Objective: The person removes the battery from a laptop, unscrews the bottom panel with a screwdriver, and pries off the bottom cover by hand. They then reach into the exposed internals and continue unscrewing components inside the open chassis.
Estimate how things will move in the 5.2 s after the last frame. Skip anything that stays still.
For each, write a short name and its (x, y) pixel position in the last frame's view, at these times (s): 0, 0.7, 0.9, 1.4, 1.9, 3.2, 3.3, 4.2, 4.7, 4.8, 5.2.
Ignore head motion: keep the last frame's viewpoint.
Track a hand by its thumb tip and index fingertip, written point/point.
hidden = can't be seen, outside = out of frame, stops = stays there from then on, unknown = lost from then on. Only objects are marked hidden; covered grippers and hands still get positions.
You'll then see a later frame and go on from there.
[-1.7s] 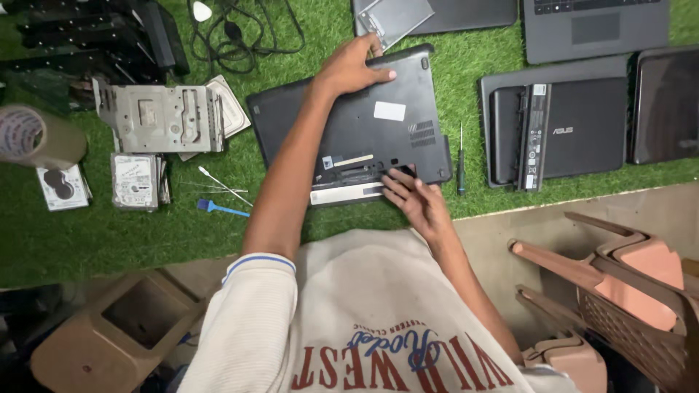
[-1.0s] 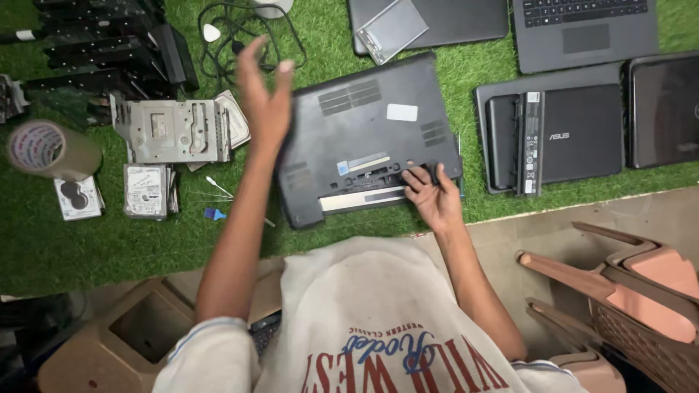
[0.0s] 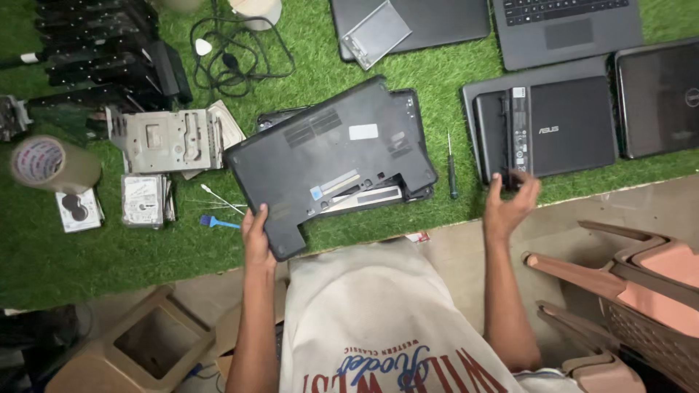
black laptop bottom cover: (330, 159) (300, 140) (315, 150) (453, 136) (537, 132) (547, 128) stops
long black laptop battery: (519, 133) (518, 138) (532, 147) (614, 197) (625, 243) (602, 135) (607, 122) (576, 119) stops
left hand: (263, 205)/(267, 196) (241, 202)/(243, 192) (255, 208)/(256, 198) (382, 171)/(380, 162) (487, 145)/(482, 133) (238, 219)/(228, 206) (243, 221)/(228, 205) (250, 222)/(236, 207) stops
right hand: (495, 177)/(511, 176) (506, 170)/(532, 155) (531, 174)/(529, 165) (589, 235)/(580, 216) (595, 276)/(586, 256) (587, 161)/(597, 155) (590, 144)/(605, 135) (562, 149)/(587, 131) (420, 181)/(436, 156) stops

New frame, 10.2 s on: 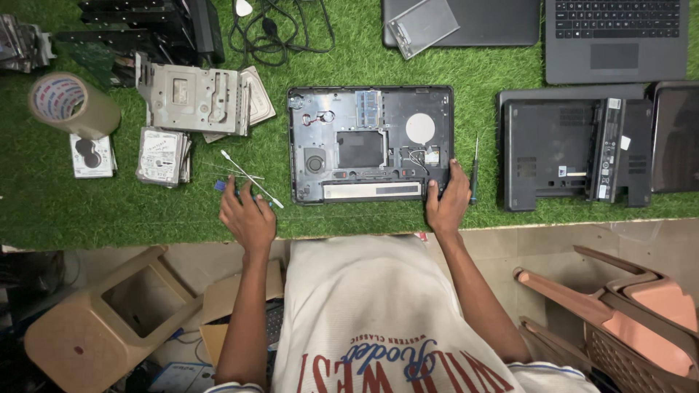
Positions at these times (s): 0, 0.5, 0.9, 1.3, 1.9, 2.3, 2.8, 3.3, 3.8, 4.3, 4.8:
screwdriver with dark teal handle: (475, 171) (475, 171) (475, 171) (475, 171) (475, 171) (475, 171) (475, 171) (475, 171) (481, 163) (484, 159) (499, 184)
left hand: (259, 199)/(247, 181) (259, 199)/(247, 181) (259, 199)/(247, 181) (258, 199)/(247, 181) (258, 198)/(248, 181) (259, 199)/(247, 180) (255, 196)/(237, 181) (257, 197)/(245, 181) (258, 197)/(245, 182) (317, 158)/(314, 135) (348, 121)/(355, 120)
right hand: (434, 182)/(454, 162) (434, 182)/(454, 162) (433, 182)/(454, 162) (434, 183)/(454, 162) (434, 182)/(454, 161) (434, 182)/(454, 161) (433, 182)/(454, 161) (451, 187)/(471, 175) (478, 177)/(486, 179) (494, 171)/(498, 170) (501, 190)/(505, 189)

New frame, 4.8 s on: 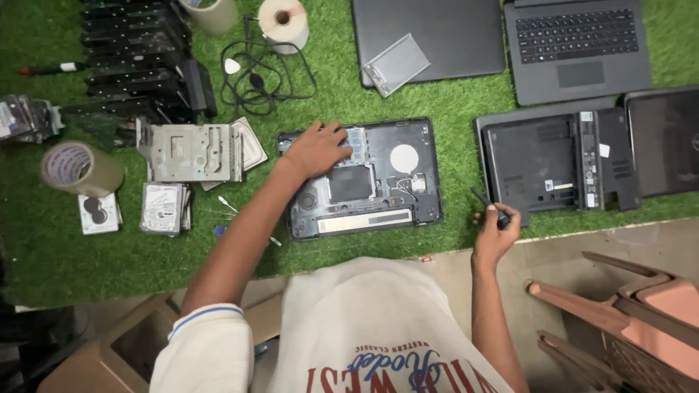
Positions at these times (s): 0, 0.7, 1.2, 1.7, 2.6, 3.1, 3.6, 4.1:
screwdriver with dark teal handle: (486, 204) (418, 179) (353, 162) (334, 162) (330, 158) (338, 155) (335, 156) (342, 159)
left hand: (338, 156)/(344, 153) (288, 171)/(289, 163) (275, 200)/(269, 193) (276, 199)/(269, 192) (277, 198)/(268, 189) (341, 161)/(346, 154) (340, 162)/(338, 152) (350, 158)/(345, 149)
right hand: (493, 207)/(497, 206) (435, 179)/(442, 178) (374, 154)/(382, 148) (331, 151)/(348, 138) (341, 151)/(334, 133) (341, 151)/(346, 138) (349, 161)/(339, 145) (345, 149)/(359, 141)

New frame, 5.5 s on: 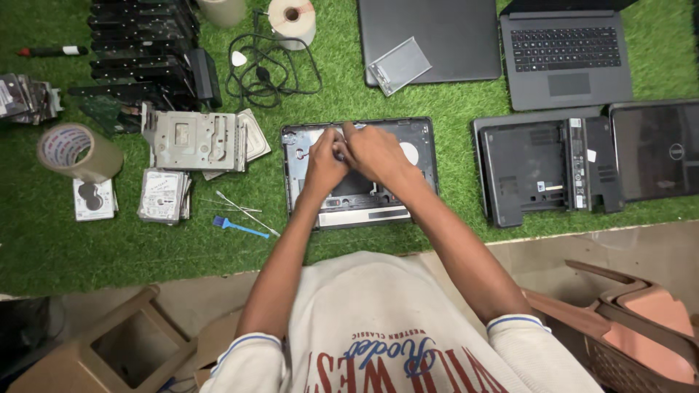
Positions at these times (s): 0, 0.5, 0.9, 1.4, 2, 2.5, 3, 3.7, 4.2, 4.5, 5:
left hand: (343, 148)/(338, 142) (278, 178)/(273, 174) (276, 179)/(272, 176) (278, 180)/(272, 177) (281, 182)/(273, 177) (280, 181)/(273, 177) (281, 180)/(273, 176) (281, 180)/(274, 176) (306, 174)/(300, 166) (335, 166)/(332, 154) (334, 168)/(332, 155)
right hand: (343, 145)/(353, 135) (346, 155)/(345, 135) (340, 141)/(354, 133) (349, 157)/(339, 133) (356, 158)/(348, 134) (339, 146)/(353, 133) (346, 153)/(345, 135) (343, 150)/(351, 136) (353, 147)/(360, 136) stops

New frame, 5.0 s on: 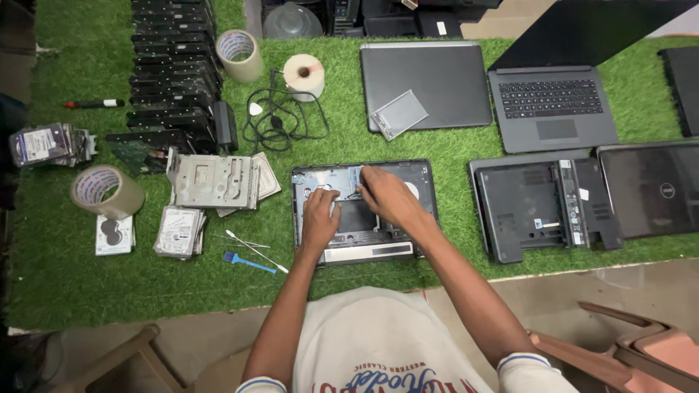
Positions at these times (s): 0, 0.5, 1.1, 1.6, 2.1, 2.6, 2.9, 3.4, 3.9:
screwdriver with dark teal handle: (356, 192) (358, 191) (374, 180) (421, 185) (424, 184) (429, 192) (429, 214) (432, 227) (427, 220)
tiny metal screw: hidden hidden (346, 189) (360, 248) (359, 267) hidden hidden hidden (375, 242)
left hand: (339, 206)/(338, 194) (347, 205)/(343, 190) (349, 194)/(348, 186) (358, 256)/(370, 244) (360, 276)/(372, 266) (327, 244)/(330, 240) (305, 234)/(306, 224) (311, 246)/(308, 236) (374, 247)/(372, 237)
right hand: (359, 187)/(366, 178) (361, 187)/(369, 179) (386, 179)/(394, 173) (434, 181)/(439, 180) (433, 180)/(438, 179) (436, 189)/(442, 188) (435, 211)/(440, 210) (437, 224)/(442, 224) (434, 218)/(439, 219)

